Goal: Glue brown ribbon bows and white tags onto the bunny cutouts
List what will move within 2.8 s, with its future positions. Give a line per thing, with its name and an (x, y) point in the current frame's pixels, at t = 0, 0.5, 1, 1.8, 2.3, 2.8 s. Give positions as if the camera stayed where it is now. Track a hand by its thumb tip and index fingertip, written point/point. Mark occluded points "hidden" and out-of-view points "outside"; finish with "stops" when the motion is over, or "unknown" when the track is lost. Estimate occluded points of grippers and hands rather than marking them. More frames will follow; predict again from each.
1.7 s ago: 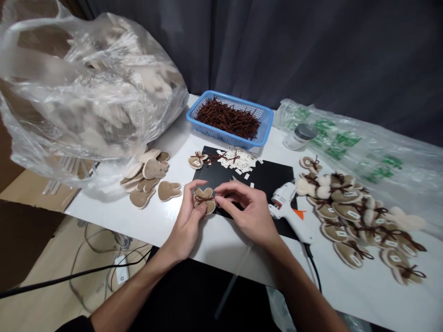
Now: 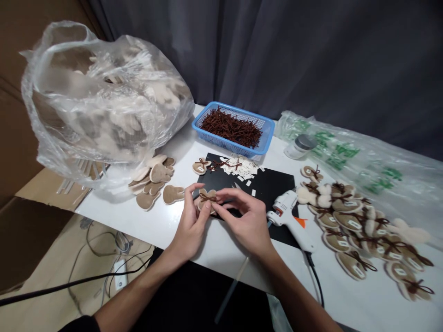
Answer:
left hand: (211, 200)/(204, 187) (210, 198)/(211, 205) (208, 195)/(212, 194) stops

